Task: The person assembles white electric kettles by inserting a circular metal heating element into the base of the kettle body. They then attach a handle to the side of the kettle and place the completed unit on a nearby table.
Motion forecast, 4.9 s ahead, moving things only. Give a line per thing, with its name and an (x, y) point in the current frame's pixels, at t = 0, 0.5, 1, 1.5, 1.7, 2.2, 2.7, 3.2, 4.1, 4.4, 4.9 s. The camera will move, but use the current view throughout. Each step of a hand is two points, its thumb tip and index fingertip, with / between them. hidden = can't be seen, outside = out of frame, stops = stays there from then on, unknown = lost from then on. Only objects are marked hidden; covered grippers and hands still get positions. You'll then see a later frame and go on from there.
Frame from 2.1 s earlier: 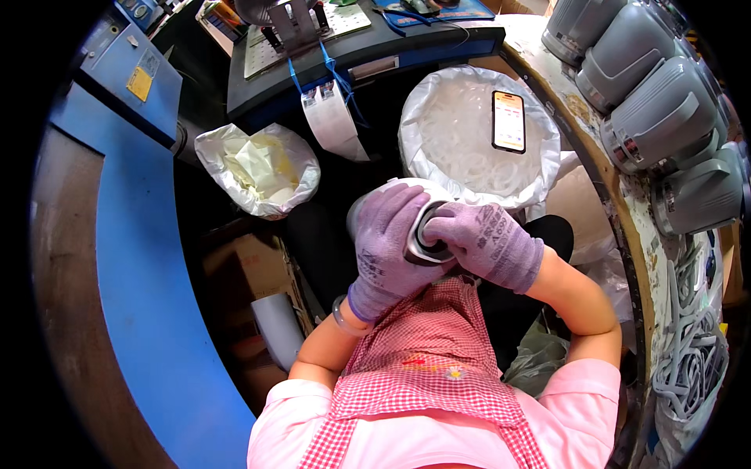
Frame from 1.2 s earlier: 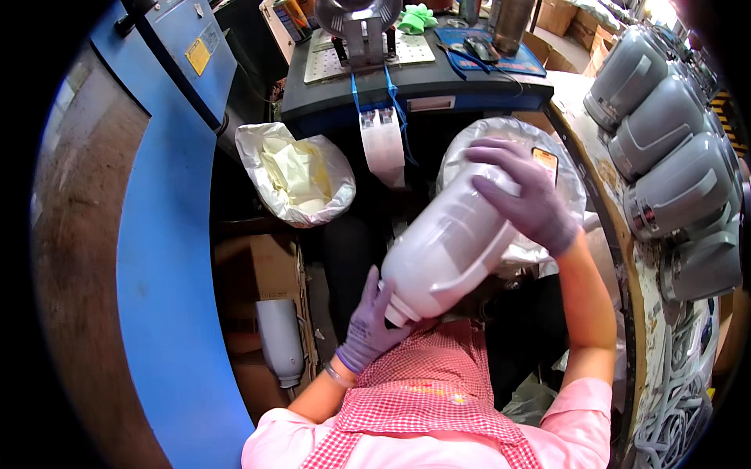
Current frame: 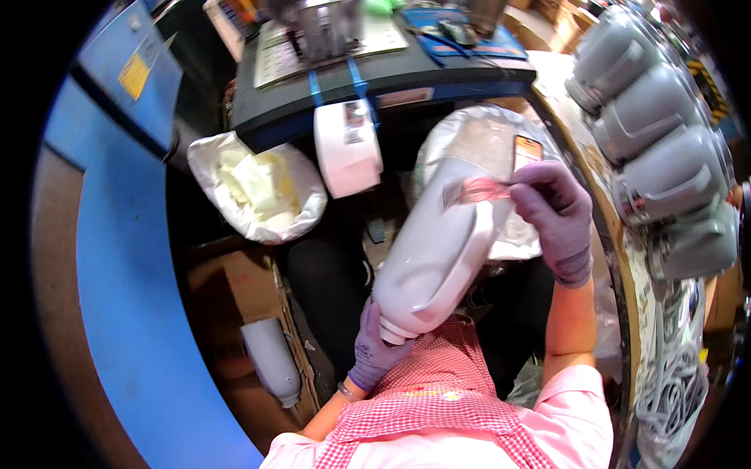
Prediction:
white kettle body: (440, 249) (423, 251) (424, 254) (426, 244) (475, 183) outside outside outside stops
white kettle body: (315, 9) (315, 9) (315, 9) (315, 9) (315, 9) outside (182, 214) (407, 285) (525, 354) (531, 367) (510, 393)
U-shaped carry handle: hidden hidden hidden hidden hidden hidden hidden hidden (636, 337) (560, 322) (618, 224)
printed sticker label: (475, 191) (480, 191) (487, 196) (490, 158) hidden hidden hidden hidden hidden hidden hidden
left hand: (414, 340)/(378, 300) (404, 337)/(362, 299) (403, 336)/(365, 298) (326, 320)/(298, 266) (253, 129)/(275, 106) (229, 16)/(240, 13) (254, 302)/(248, 285) (271, 287)/(247, 218) (475, 357)/(479, 282) (510, 367)/(545, 333) (463, 423)/(480, 396)
right hand: (510, 191)/(513, 181) (506, 196)/(500, 202) (510, 193)/(517, 174) (535, 219)/(530, 196) (565, 205)/(569, 185) outside outside (437, 296)/(416, 186) (680, 342)/(683, 330) (593, 354)/(595, 310) (595, 326)/(586, 324)

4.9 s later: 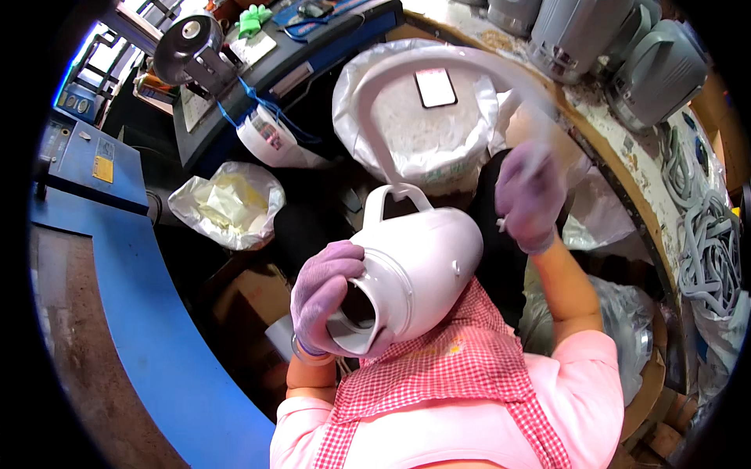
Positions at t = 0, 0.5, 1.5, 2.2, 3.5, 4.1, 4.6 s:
white kettle body: (405, 272) (400, 271) (462, 310) (382, 208) (585, 284) (561, 246) (344, 175)
U-shaped carry handle: (452, 56) (356, 161) (413, 173) (211, 206) (512, 276) (389, 191) (215, 216)
clear plastic bag of bases: (598, 328) (598, 328) (598, 328) (583, 356) (617, 333) (628, 337) (628, 337)
left hand: (398, 329)/(345, 273) (416, 379)/(352, 329) (402, 297)/(399, 259) (246, 176)/(247, 141) (547, 299)/(560, 262) (451, 199)/(451, 177) (277, 226)/(257, 215)
right hand: (506, 171)/(502, 177) (412, 195)/(399, 197) (475, 211)/(456, 213) (598, 351)/(602, 357) (611, 386)/(603, 380) (542, 348)/(552, 343) (586, 336)/(602, 320)

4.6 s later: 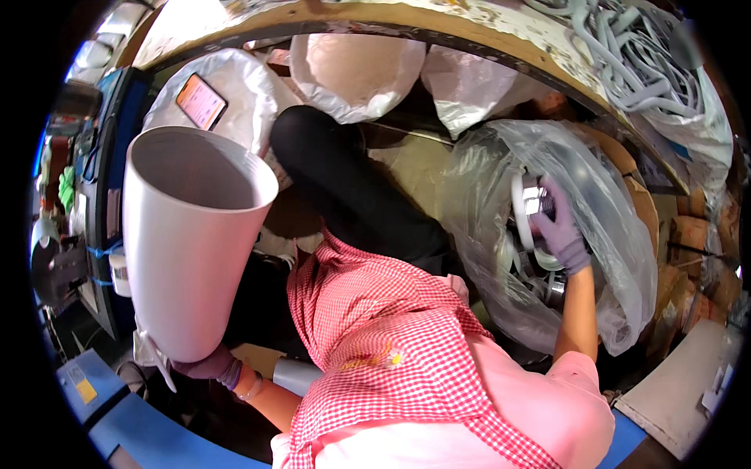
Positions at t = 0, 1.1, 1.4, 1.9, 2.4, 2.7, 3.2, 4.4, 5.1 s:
white kettle body: (194, 246) (239, 292) (189, 297) (179, 303) (207, 301) (288, 86) outside outside outside
white kettle body: hidden hidden hidden hidden hidden hidden hidden (240, 306) (232, 320)
U-shaped carry handle: (150, 358) (189, 336) (137, 423) (143, 457) (80, 314) (472, 40) hidden hidden hidden
round base with metal band: (530, 213) (376, 171) (357, 132) (319, 147) (384, 278) (396, 234) (485, 7) outside outside
left hand: (189, 323)/(172, 328) (216, 328)/(214, 311) (189, 390)/(161, 368) (155, 384)/(128, 365) (117, 397)/(85, 360) (253, 308)/(229, 226) (210, 404)/(202, 391) (248, 373)/(239, 361) (229, 305)/(196, 199)
right hand: (532, 216)/(542, 186) (353, 212)/(339, 177) (347, 103)/(321, 133) (300, 148)/(308, 164) (301, 305)/(287, 266) (505, 89)/(439, 61) outside (244, 217)/(248, 240) (249, 315)/(215, 278)

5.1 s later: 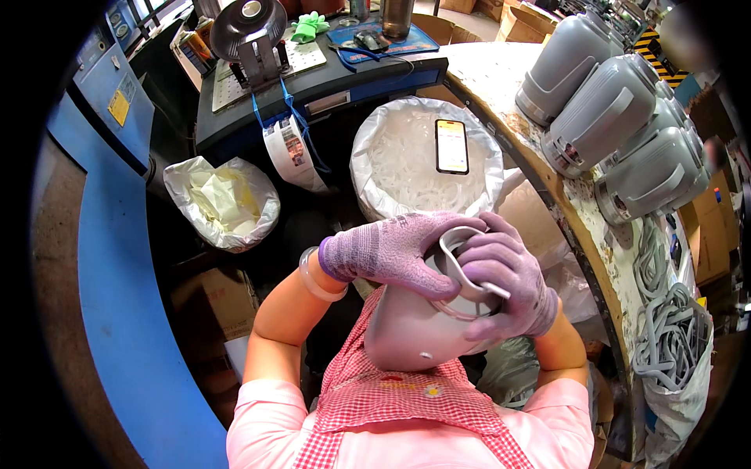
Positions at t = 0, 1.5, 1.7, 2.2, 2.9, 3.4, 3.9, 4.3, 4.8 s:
white kettle body: (428, 307) (341, 214) (360, 220) (357, 251) (293, 220) (329, 234) (343, 238) (343, 242) (349, 241)
printed sticker label: hidden hidden hidden hidden hidden (298, 152) (365, 173) (360, 174) (363, 185)
translucent sealing ring: hidden (421, 150) (407, 180) (390, 252) hidden hidden hidden hidden hidden
left hand: (453, 301)/(490, 234) (374, 261)/(344, 203) (391, 255)/(365, 202) (416, 274)/(386, 222) (325, 306)/(263, 278) (347, 328)/(295, 296) (350, 329)/(301, 300) stops
right hand: (460, 318)/(468, 282) (419, 163)/(419, 162) (418, 217)/(405, 193) (403, 274)/(388, 263) (350, 175)/(335, 138) (299, 143)/(298, 137) (390, 169)/(390, 176) (385, 170)/(384, 177) (395, 175)/(405, 172)

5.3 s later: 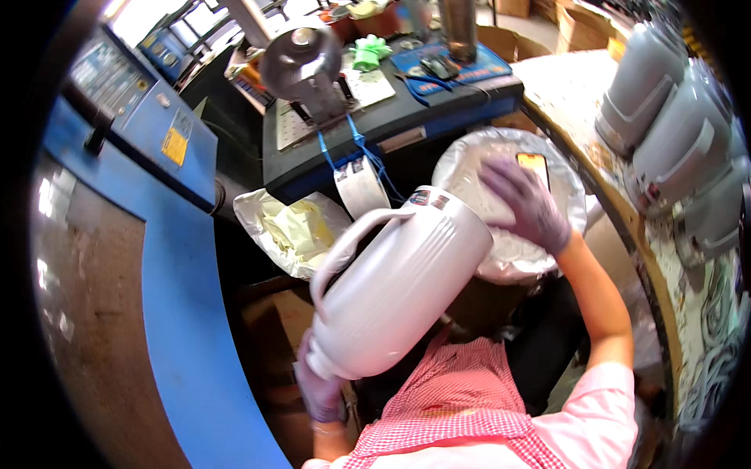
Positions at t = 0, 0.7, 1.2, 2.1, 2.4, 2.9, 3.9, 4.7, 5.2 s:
white kettle body: (302, 61) (267, 50) (230, 268) (490, 370) (514, 359) (525, 390) (456, 394) (493, 401) (475, 399)
white kettle body: (399, 287) (421, 12) (313, 50) (302, 60) stops
U-shaped carry handle: hidden hidden hidden hidden hidden (561, 361) (481, 245) (544, 298) (504, 280)
left hand: (351, 361)/(315, 327) (247, 83)/(254, 84) (300, 313)/(300, 298) (395, 348)/(413, 260) (406, 346)/(393, 259) (527, 401)/(560, 380) (450, 440)/(417, 429) (467, 390)/(474, 379) (425, 355)/(458, 339)
right hand: (491, 209)/(476, 184) (471, 20)/(467, 28) (347, 45)/(351, 26) (630, 305)/(638, 284) (690, 321)/(699, 317) (559, 419)/(567, 409) (504, 298)/(498, 303) (589, 346)/(559, 344) (576, 343)/(524, 333)

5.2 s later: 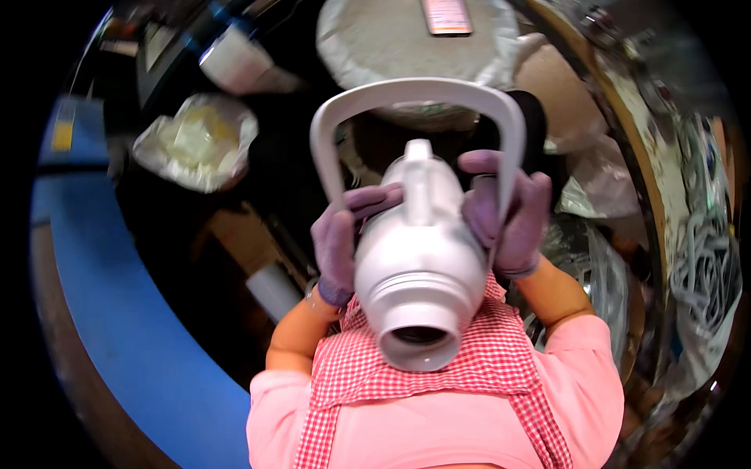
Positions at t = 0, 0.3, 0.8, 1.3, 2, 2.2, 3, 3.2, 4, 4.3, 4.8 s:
white kettle body: (420, 258) (427, 253) (373, 156) (273, 113) (426, 169) (440, 174) (375, 146) (368, 254) (694, 79) (654, 18) outside
U-shaped carry handle: (417, 89) (410, 85) (218, 341) (174, 270) (259, 241) (238, 232) (127, 281) (76, 295) (727, 187) (701, 78) hidden
round base with metal band: hidden hidden hidden (442, 203) (586, 163) (581, 197) (522, 123) (512, 250) (597, 117) (610, 82) outside
printed sticker label: hidden hidden (453, 107) hidden hidden hidden hidden hidden hidden (614, 88) hidden
left hand: (337, 210)/(382, 185) (320, 188)/(361, 172) (249, 217)/(202, 151) (166, 194)/(138, 172) (307, 184)/(285, 154) (296, 175)/(297, 156) (256, 251)/(178, 173) (251, 338)/(167, 222) (434, 218)/(386, 82) (244, 188)/(227, 150) (236, 288)/(232, 291)
right hand: (543, 164)/(464, 157) (534, 137)/(467, 130) (540, 196)/(538, 177) (456, 212)/(462, 216) (560, 222)/(601, 172) (555, 249)/(606, 215) (524, 132)/(516, 112) (473, 182)/(471, 174) (713, 200)/(711, 169) (690, 102)/(674, 87) (651, 18)/(648, 10)

